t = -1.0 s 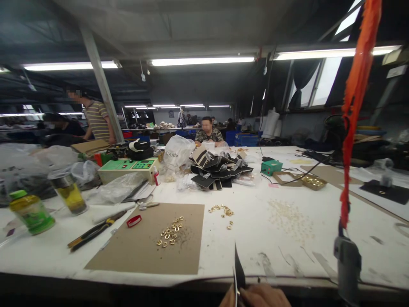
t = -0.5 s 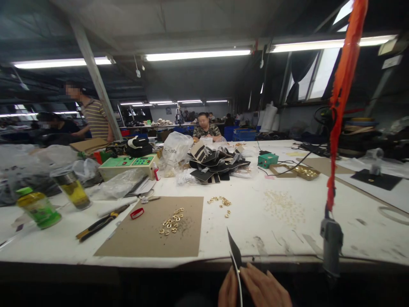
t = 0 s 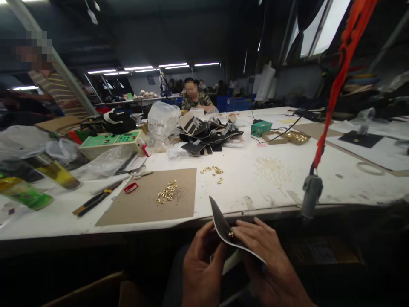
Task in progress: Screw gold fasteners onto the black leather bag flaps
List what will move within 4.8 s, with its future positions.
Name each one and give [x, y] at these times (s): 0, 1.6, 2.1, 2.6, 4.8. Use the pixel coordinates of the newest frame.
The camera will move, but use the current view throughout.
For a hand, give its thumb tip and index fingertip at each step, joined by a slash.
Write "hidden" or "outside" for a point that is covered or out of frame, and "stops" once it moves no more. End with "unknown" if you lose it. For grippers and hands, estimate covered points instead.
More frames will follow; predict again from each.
black leather bag flap with striped beige backing: [231, 236] hidden hidden [237, 229] [234, 226]

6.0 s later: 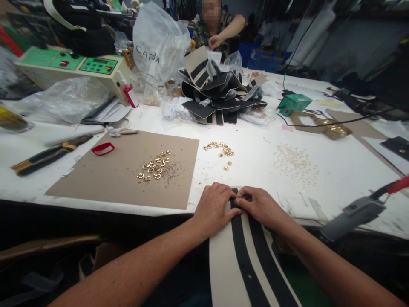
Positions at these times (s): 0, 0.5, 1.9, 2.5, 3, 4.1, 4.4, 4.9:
black leather bag flap with striped beige backing: [246, 254] [245, 250] [245, 254] [242, 251] [242, 249] [251, 252] [248, 258] [223, 254]
gray electric screwdriver with orange strap: [353, 218] [353, 218] [282, 179] [278, 177] [270, 170] [338, 221] [343, 226] [343, 226]
left hand: [241, 212]/[236, 200] [239, 208]/[239, 197] [242, 213]/[238, 203] [243, 209]/[240, 200] [241, 207]/[239, 202] [239, 212]/[238, 198] [241, 217]/[239, 200] [130, 251]/[198, 214]
right hand: [238, 201]/[240, 205] [317, 219]/[323, 216] [245, 181]/[249, 192] [240, 185]/[246, 194] [236, 182]/[242, 189] [318, 230]/[329, 215] [271, 259]/[263, 246] [252, 231]/[251, 226]

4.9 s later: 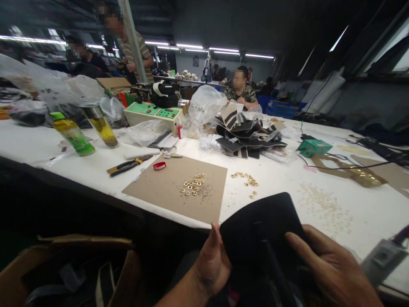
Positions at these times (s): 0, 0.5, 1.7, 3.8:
black leather bag flap with striped beige backing: [265, 247] [228, 238] [257, 255] outside
gold ring fastener: hidden hidden [264, 231] outside
left hand: [214, 221]/[245, 215] [213, 227]/[220, 227] [251, 238]/[252, 233] outside/[269, 284]
right hand: [287, 237]/[284, 240] [209, 179]/[210, 176] [270, 233]/[266, 232] outside

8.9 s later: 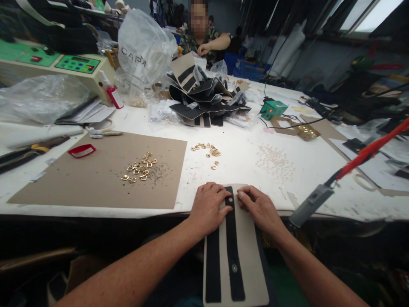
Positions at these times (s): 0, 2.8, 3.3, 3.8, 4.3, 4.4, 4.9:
black leather bag flap with striped beige backing: [234, 247] [229, 241] [236, 250] [242, 251] [243, 269] [265, 287] [251, 271]
gray electric screwdriver with orange strap: [311, 206] hidden [300, 206] [322, 214] stops
gold ring fastener: hidden hidden hidden hidden [239, 220] [256, 225] [247, 213]
left hand: [230, 209]/[232, 196] [233, 207]/[231, 199] [232, 208]/[230, 198] [234, 210]/[227, 207] [226, 224]/[221, 217] [233, 224]/[226, 209] [238, 224]/[239, 208]

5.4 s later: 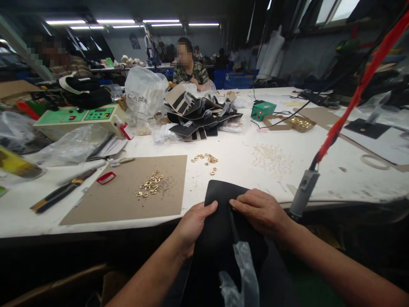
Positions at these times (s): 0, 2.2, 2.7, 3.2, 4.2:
black leather bag flap with striped beige backing: [225, 243] [232, 218] outside outside hidden
black leather bag flap with striped beige backing: [178, 99] [178, 99] [178, 99] [178, 99] [188, 126]
right hand: [241, 208]/[227, 206] [260, 231]/[262, 213] outside [289, 177]/[285, 169] [189, 107]/[186, 105]

